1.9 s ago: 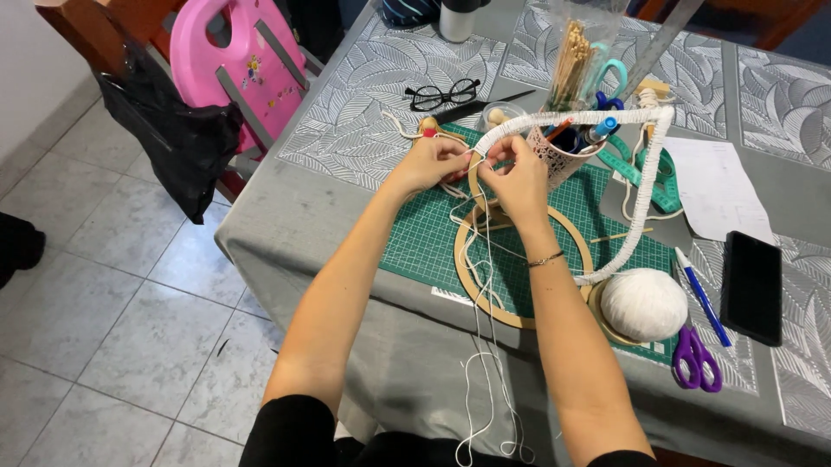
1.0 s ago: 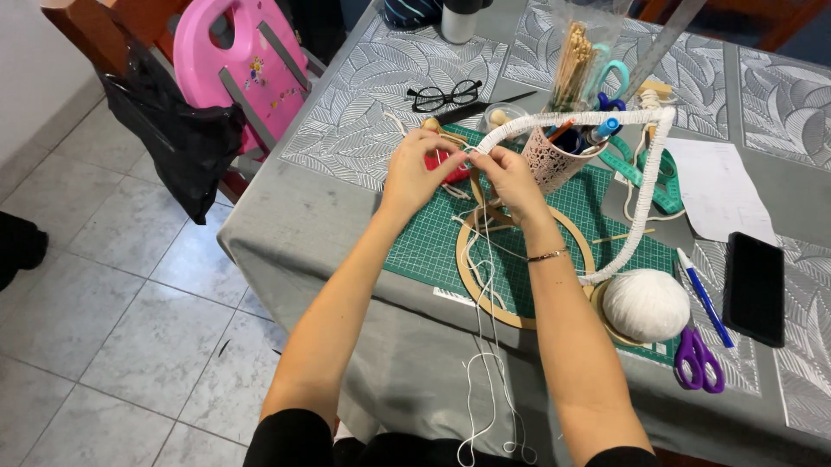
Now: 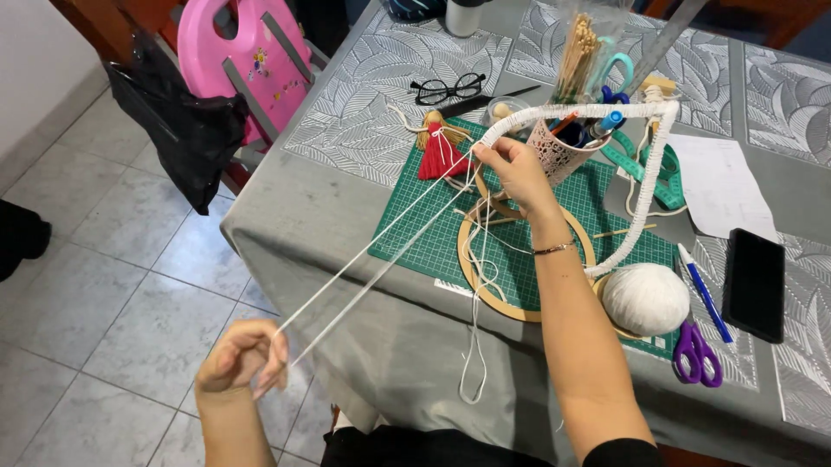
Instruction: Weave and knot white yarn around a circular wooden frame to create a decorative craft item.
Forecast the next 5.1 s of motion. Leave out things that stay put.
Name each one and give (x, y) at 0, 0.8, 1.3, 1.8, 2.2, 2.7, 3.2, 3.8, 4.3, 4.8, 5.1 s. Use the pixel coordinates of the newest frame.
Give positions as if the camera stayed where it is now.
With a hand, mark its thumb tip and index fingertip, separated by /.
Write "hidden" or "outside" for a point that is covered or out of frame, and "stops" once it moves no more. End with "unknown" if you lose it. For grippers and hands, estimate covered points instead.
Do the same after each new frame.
long strand of white yarn: (377, 275) (417, 268) (419, 297) (425, 284) (415, 279) (421, 283) (419, 266) (396, 263) stops
left hand: (229, 356)/(282, 356) (455, 195)/(456, 193) (375, 406)/(378, 410) (468, 195)/(470, 189) (388, 364)/(387, 356) (470, 218)/(451, 178) (412, 299)/(415, 290) (459, 155)/(461, 158) (477, 154)/(478, 143) (483, 148)/(481, 144) (489, 151)/(485, 140)
right hand: (475, 147)/(471, 154) (468, 148)/(476, 160) (474, 149)/(469, 155) (469, 145)/(476, 159) (469, 146)/(475, 158) (468, 147)/(474, 159) (472, 151)/(474, 155) (511, 169)/(511, 167) (495, 169)/(499, 152) (475, 168)/(478, 163) (476, 171)/(479, 167)

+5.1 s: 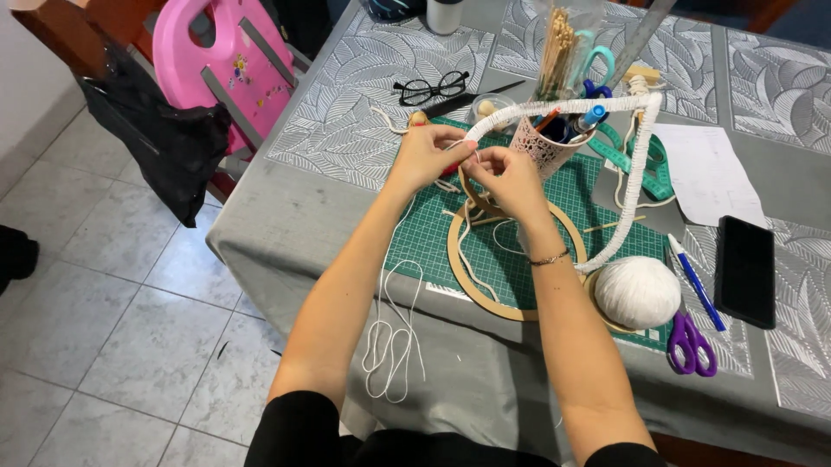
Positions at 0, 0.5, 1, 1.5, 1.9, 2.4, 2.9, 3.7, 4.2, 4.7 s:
long strand of white yarn: (384, 266) (383, 265) (383, 265) (383, 265) (415, 267) (385, 267) (421, 278) (392, 269) stops
left hand: (476, 147)/(472, 137) (469, 132)/(475, 127) (456, 135)/(459, 134) (452, 141)/(440, 130) (486, 170)/(493, 173) (451, 152)/(449, 161) (457, 114)/(468, 124) (469, 167)/(475, 171) (452, 160)/(451, 161) (457, 149)/(450, 141)
right hand: (464, 168)/(467, 164) (466, 164)/(471, 163) (479, 157)/(478, 158) (484, 160)/(488, 166) (479, 144)/(480, 153) (473, 157)/(485, 157) (491, 196)/(501, 167) (491, 171)/(489, 152) (473, 164)/(496, 142) (461, 165)/(494, 144)

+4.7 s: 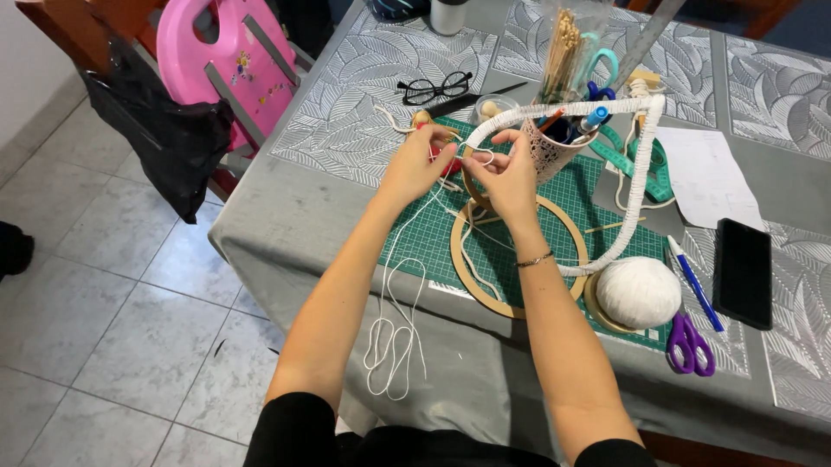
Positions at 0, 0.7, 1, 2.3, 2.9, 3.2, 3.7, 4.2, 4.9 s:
long strand of white yarn: (387, 263) (386, 264) (387, 264) (387, 263) (389, 264) (394, 266) (515, 243) (491, 261) (485, 258)
left hand: (459, 145)/(451, 137) (456, 168)/(459, 165) (457, 171)/(454, 164) (463, 161)/(468, 145) (462, 154)/(467, 145) (466, 157)/(468, 153) (469, 149)/(468, 159) (468, 151)/(470, 153) (468, 163)/(465, 155)
right hand: (462, 161)/(495, 142) (460, 159)/(493, 143) (460, 161)/(491, 143) (478, 158)/(477, 150) (473, 161)/(477, 156) (479, 152)/(482, 154) (625, 311)/(630, 310) (574, 407)/(563, 369) (483, 183)/(488, 188)

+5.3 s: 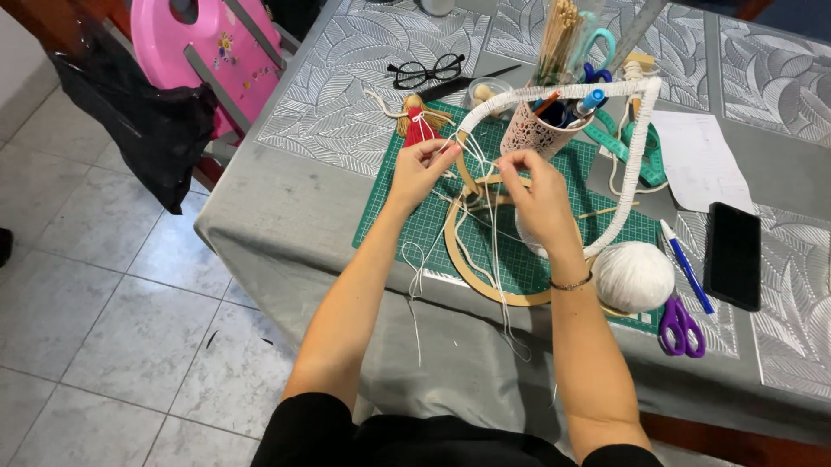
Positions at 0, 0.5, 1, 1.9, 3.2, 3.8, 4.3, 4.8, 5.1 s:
long strand of white yarn: (493, 246) (483, 273) (485, 276) (488, 268) (498, 267) (507, 270) stops
left hand: (462, 151)/(459, 142) (460, 150)/(462, 151) (462, 152)/(459, 143) (462, 152)/(460, 144) (387, 93)/(399, 103) (457, 134)/(461, 131) (455, 121)/(455, 124) (463, 129)/(463, 128) (467, 128)/(468, 124)
right hand: (499, 166)/(498, 168) (484, 392)/(491, 401) (496, 217)/(497, 208) (492, 174)/(495, 177) (486, 151)/(498, 138) (473, 144)/(474, 141) (478, 143)/(479, 146) (462, 145)/(468, 141) (464, 143)/(469, 135)

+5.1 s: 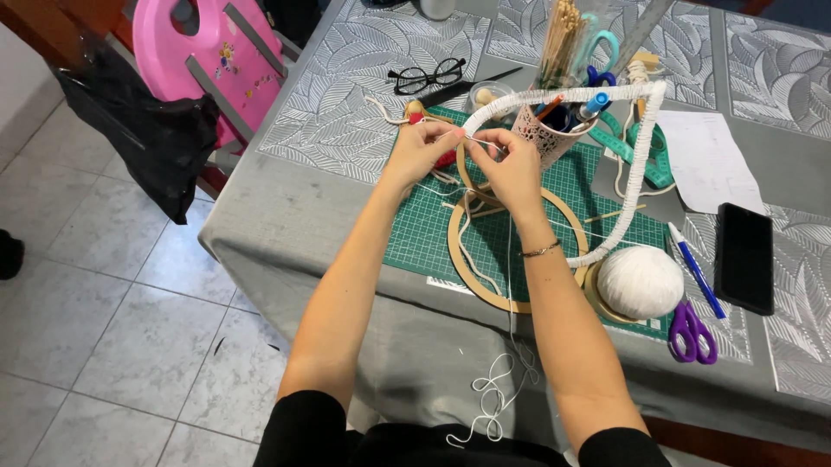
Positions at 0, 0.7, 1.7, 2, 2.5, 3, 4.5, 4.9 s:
long strand of white yarn: (509, 275) (511, 274) (509, 275) (511, 309) (508, 274) (507, 273) (503, 275) (498, 275)
left hand: (468, 132)/(469, 128) (461, 130)/(460, 132) (449, 129)/(458, 133) (451, 125)/(456, 133) (470, 146)/(442, 142) (465, 148)/(443, 143) (462, 146)/(462, 137) (452, 139)/(454, 141)
right hand: (465, 147)/(471, 140) (478, 142)/(480, 143) (456, 154)/(462, 144) (438, 169)/(438, 176) (484, 144)/(477, 160) (469, 144)/(470, 144) (469, 150)/(482, 143) (497, 145)/(481, 138)

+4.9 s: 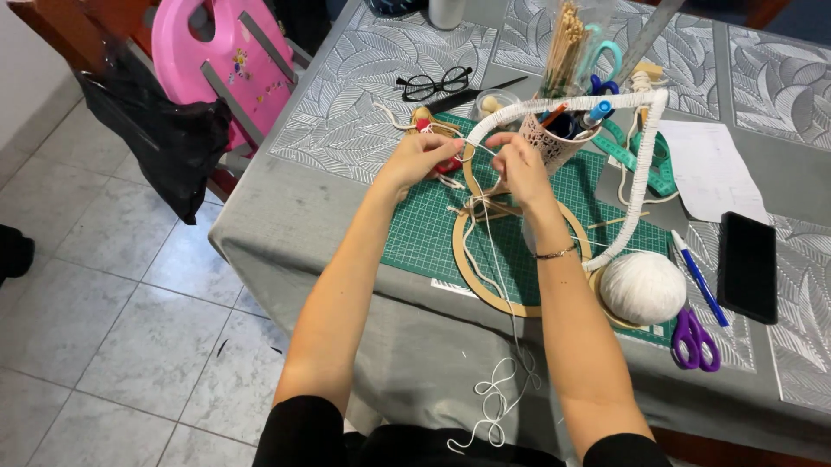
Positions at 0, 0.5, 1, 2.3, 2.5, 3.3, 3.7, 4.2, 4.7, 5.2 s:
long strand of white yarn: (503, 278) (502, 276) (504, 273) (467, 274) (475, 275) (434, 278) (446, 266) (417, 364) (398, 201) (397, 203)
left hand: (460, 144)/(462, 146) (452, 140)/(450, 132) (456, 151)/(457, 148) (462, 176)/(448, 166) (456, 200)/(446, 203) (464, 176)/(455, 177) (444, 295)/(429, 292) (463, 159)/(455, 128) (465, 138)/(463, 133) (462, 150)/(464, 139)
right hand: (504, 150)/(488, 144) (459, 144)/(467, 156) (460, 143)/(471, 156) (463, 145)/(469, 153) (462, 144)/(467, 154) (460, 142)/(465, 151) (457, 144)/(464, 153) (463, 143)/(466, 152) (519, 164)/(521, 168) (472, 157)/(476, 139)

